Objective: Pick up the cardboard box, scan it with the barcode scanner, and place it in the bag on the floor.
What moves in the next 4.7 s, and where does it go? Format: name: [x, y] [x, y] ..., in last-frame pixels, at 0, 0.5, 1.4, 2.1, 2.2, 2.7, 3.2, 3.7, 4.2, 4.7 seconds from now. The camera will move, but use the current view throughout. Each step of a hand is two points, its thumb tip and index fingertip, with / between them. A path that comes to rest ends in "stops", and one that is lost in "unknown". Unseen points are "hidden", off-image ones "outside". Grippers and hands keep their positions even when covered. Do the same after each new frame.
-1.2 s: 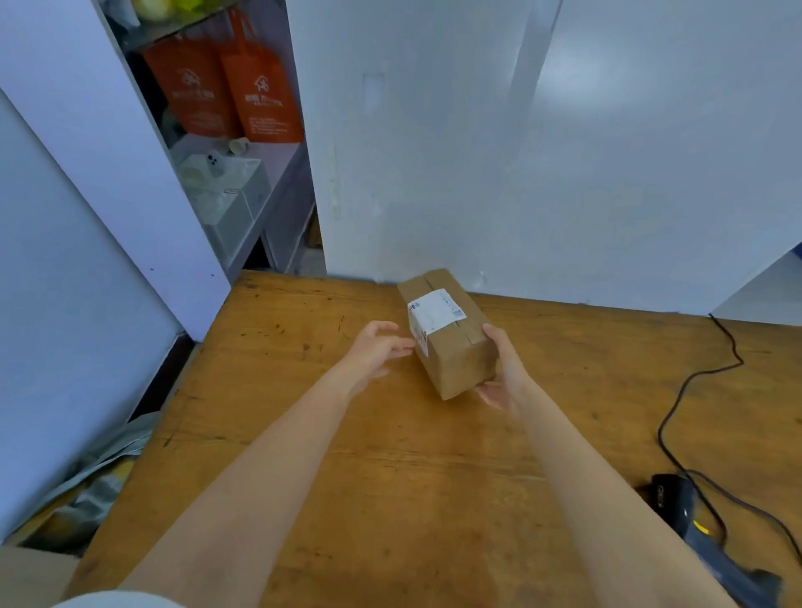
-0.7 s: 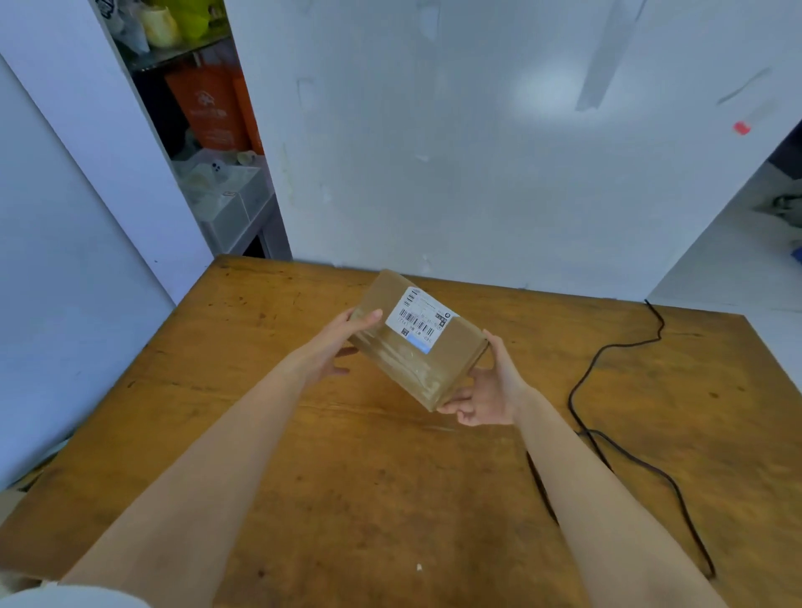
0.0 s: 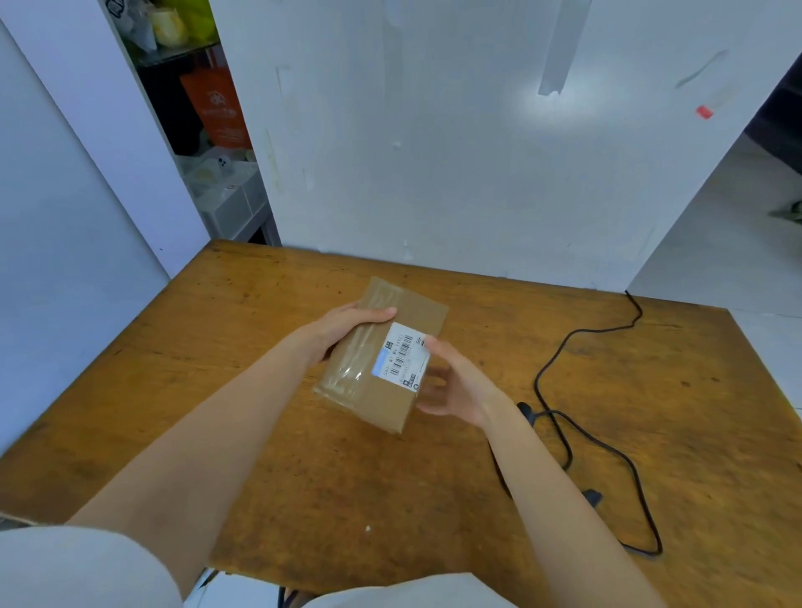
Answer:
cardboard box with white label: [382, 356] [425, 355] [419, 351] [424, 350] [424, 353] [413, 354] [374, 364] [223, 376] outside outside
black barcode scanner: [551, 454] [551, 454] [504, 422] [471, 439] [472, 439] [506, 438] [507, 447] [512, 451] stops
left hand: [400, 319]/[388, 324] [393, 337]/[377, 333] [389, 329]/[378, 327] [391, 333]/[384, 323] [391, 334]/[383, 324] [380, 336]/[370, 322] [335, 351]/[327, 346] [173, 391]/[174, 401] outside outside
right hand: [421, 342]/[419, 340] [441, 373]/[444, 372] [481, 442]/[496, 432] [464, 460]/[460, 465] [464, 462]/[459, 466] [474, 457]/[501, 448] [474, 460]/[522, 445] [216, 440]/[270, 383] outside outside

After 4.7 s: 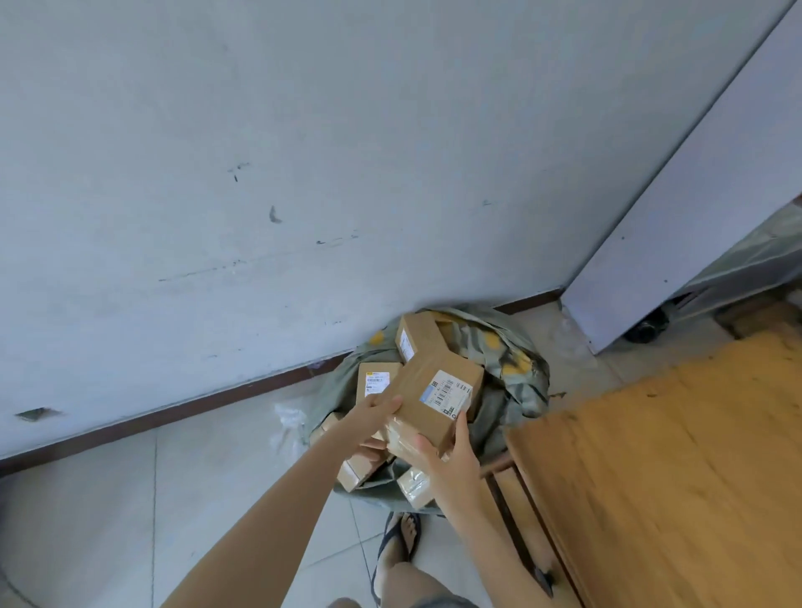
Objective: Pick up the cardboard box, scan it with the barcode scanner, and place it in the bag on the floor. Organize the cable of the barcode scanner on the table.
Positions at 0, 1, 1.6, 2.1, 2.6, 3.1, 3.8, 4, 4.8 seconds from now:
left hand: [401, 394]/[391, 400] [464, 326]/[449, 333] outside outside outside outside outside outside outside
right hand: [418, 437]/[461, 405] [472, 374]/[479, 382] outside outside outside outside outside outside outside

